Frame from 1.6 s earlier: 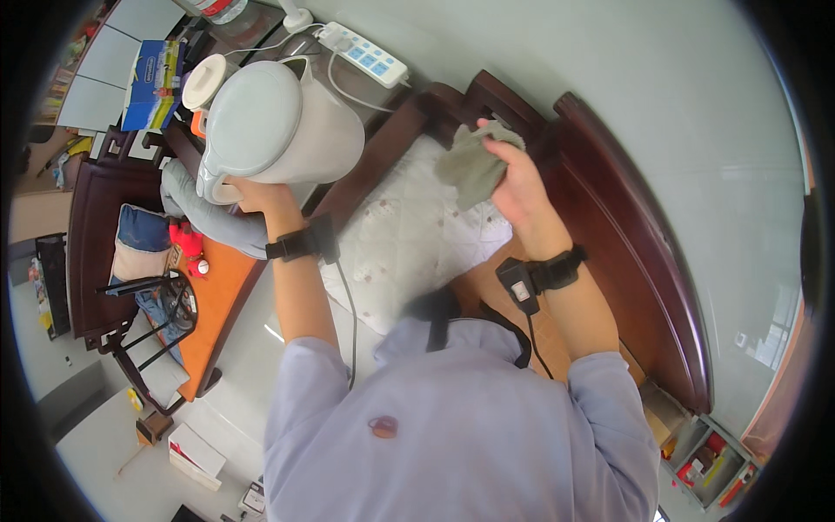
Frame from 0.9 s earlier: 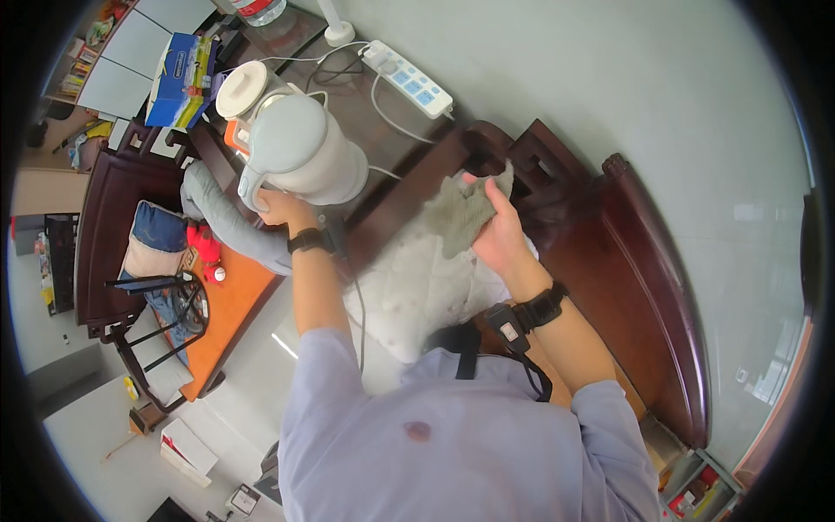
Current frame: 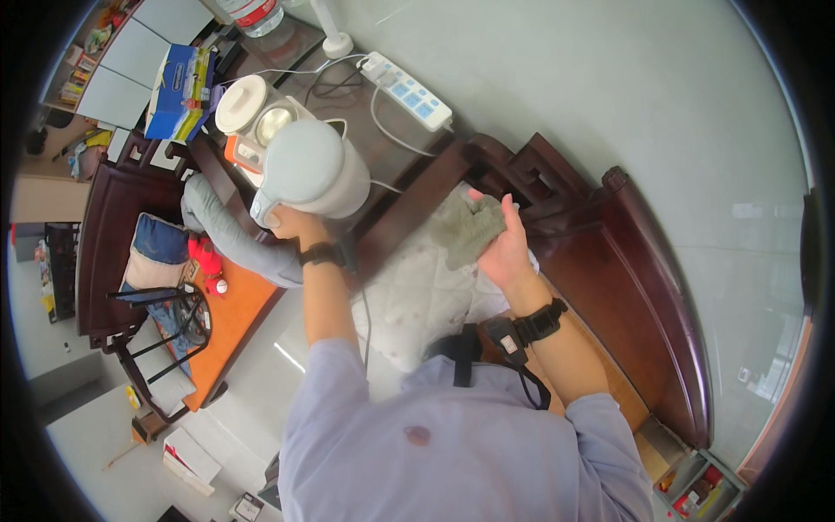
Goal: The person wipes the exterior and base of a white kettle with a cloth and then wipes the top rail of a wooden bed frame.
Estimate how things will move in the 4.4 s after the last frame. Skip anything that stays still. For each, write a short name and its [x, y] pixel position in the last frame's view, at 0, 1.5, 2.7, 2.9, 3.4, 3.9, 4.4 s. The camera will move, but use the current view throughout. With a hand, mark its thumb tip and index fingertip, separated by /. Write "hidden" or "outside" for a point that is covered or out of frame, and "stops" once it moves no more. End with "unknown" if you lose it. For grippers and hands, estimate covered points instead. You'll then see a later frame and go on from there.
gray-green cloth: [468, 228] [421, 237] [290, 194] [341, 224] [358, 200] [348, 174] [419, 210]
left hand: [269, 206]/[276, 199] [405, 255]/[391, 222] [309, 214]/[307, 197] [339, 239]/[344, 225] [360, 214]/[359, 204] [354, 196]/[341, 178] [404, 234]/[400, 219]
right hand: [510, 195]/[473, 192] [436, 211]/[420, 201] [344, 216]/[327, 199] [376, 234]/[359, 219] [374, 205]/[369, 192] [357, 189]/[350, 172] [444, 213]/[442, 196]

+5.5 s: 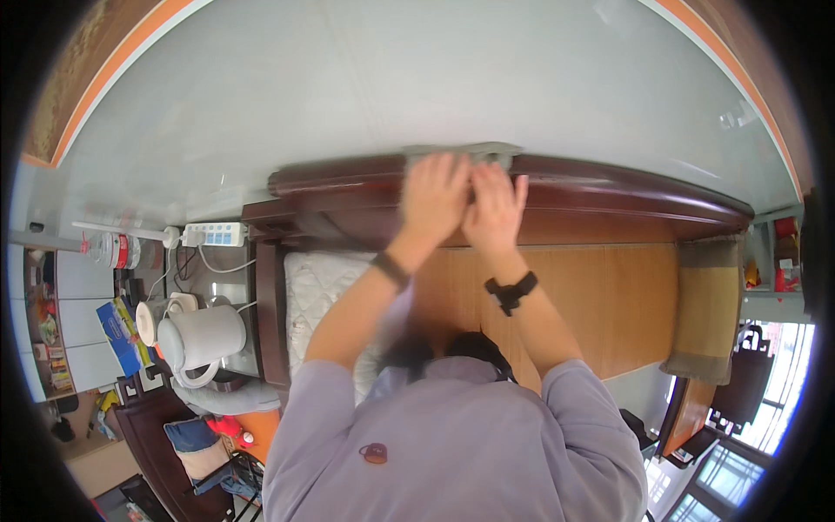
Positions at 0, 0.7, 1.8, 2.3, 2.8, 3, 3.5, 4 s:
gray-green cloth: [463, 157] [376, 155] [623, 175] [380, 160] [376, 161] [450, 158] [638, 186] [525, 173]
left hand: [462, 185]/[464, 157] [359, 181]/[350, 157] [606, 192]/[613, 172] [364, 185]/[352, 158] [371, 186]/[357, 161] [438, 189]/[431, 158] [623, 208]/[643, 185] [501, 210]/[513, 182]
right hand: [479, 198]/[475, 169] [358, 178]/[357, 159] [616, 185]/[620, 172] [357, 193]/[359, 160] [366, 194]/[367, 163] [442, 192]/[444, 161] [627, 218]/[643, 190] [525, 213]/[521, 188]

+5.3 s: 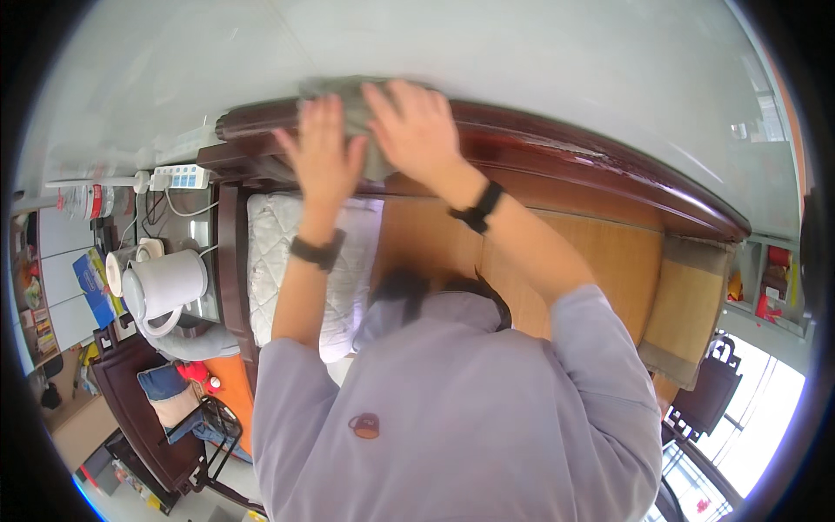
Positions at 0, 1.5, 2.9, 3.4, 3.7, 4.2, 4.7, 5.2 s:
gray-green cloth: [363, 115] [285, 108] [611, 146] [493, 117] [608, 150] [696, 193] [627, 154] [530, 127]
left hand: [362, 139]/[342, 103] [286, 144]/[260, 111] [584, 174]/[600, 143] [481, 158]/[489, 117] [584, 184]/[610, 151] [683, 206]/[697, 193] [600, 181]/[623, 156] [528, 163]/[529, 124]
right hand: [378, 130]/[372, 97] [285, 147]/[285, 102] [579, 168]/[604, 142] [481, 156]/[491, 122] [588, 181]/[606, 155] [677, 206]/[695, 192] [602, 175]/[617, 152] [522, 158]/[530, 129]

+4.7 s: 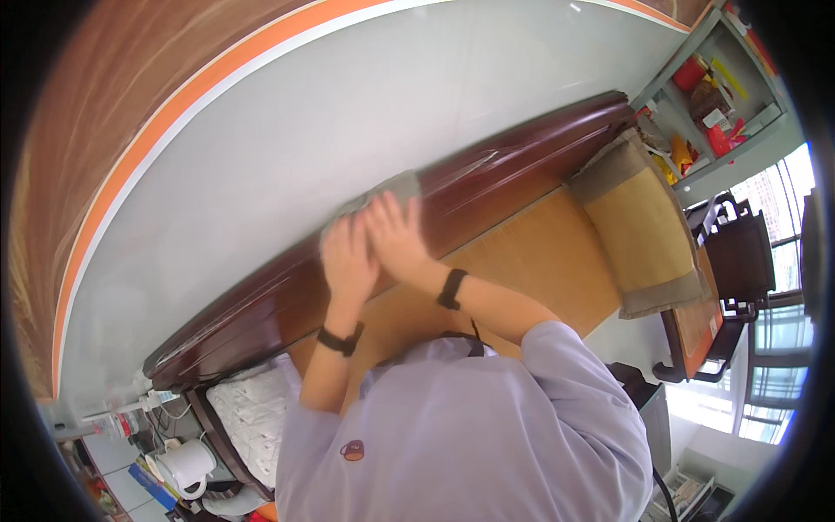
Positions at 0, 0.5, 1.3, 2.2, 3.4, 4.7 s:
gray-green cloth: [377, 200] [272, 271] [504, 144] [330, 214] [335, 241] [473, 154]
left hand: [371, 247]/[358, 216] [296, 293]/[262, 275] [504, 187]/[497, 149] [356, 239]/[320, 217] [352, 265]/[320, 242] [488, 183]/[479, 155]
right hand: [375, 238]/[366, 209] [288, 293]/[271, 274] [506, 179]/[504, 144] [356, 239]/[332, 212] [349, 260]/[329, 233] [486, 180]/[486, 151]

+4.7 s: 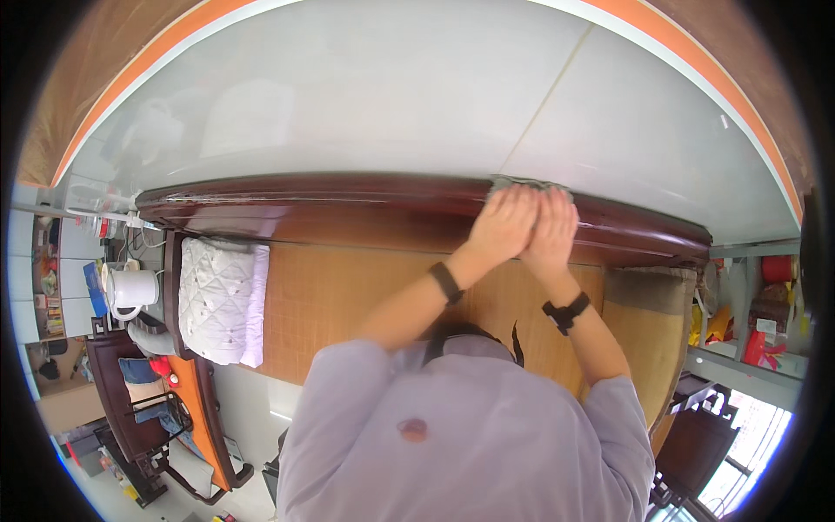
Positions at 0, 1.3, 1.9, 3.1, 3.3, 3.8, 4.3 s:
gray-green cloth: [531, 188] [592, 201] [531, 190] [620, 202] [658, 210] [583, 194] [536, 190]
left hand: [526, 224]/[534, 193] [600, 234]/[604, 204] [528, 223]/[535, 193] [609, 233]/[624, 201] [648, 240]/[663, 213] [560, 234]/[588, 196] [523, 227]/[544, 189]
right hand: [527, 220]/[544, 194] [597, 230]/[610, 207] [528, 220]/[537, 193] [616, 232]/[630, 210] [652, 239]/[667, 218] [567, 222]/[587, 193] [533, 224]/[544, 194]

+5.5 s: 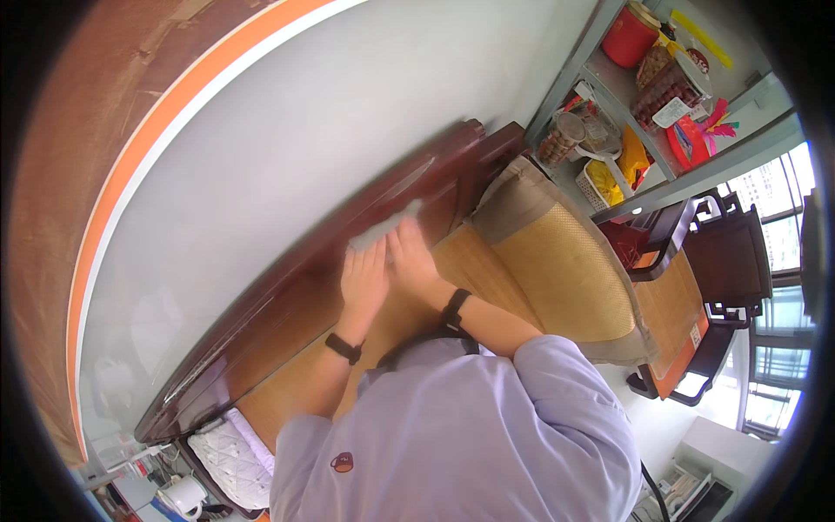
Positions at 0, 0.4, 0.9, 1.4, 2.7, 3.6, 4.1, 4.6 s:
gray-green cloth: [382, 232] [431, 143] [473, 149] [494, 135] [496, 386] [600, 373] [642, 355] [646, 353]
left hand: [384, 265]/[381, 237] [425, 188]/[425, 151] [482, 179]/[477, 151] [504, 155]/[504, 128] [480, 378]/[475, 364] [582, 361]/[582, 358] [630, 339]/[630, 336] [643, 333]/[645, 331]
right hand: [390, 261]/[391, 229] [430, 186]/[431, 149] [482, 177]/[478, 151] [505, 165]/[508, 137] [503, 390]/[493, 359] [617, 366]/[613, 352] [656, 349]/[652, 335] [659, 349]/[658, 331]

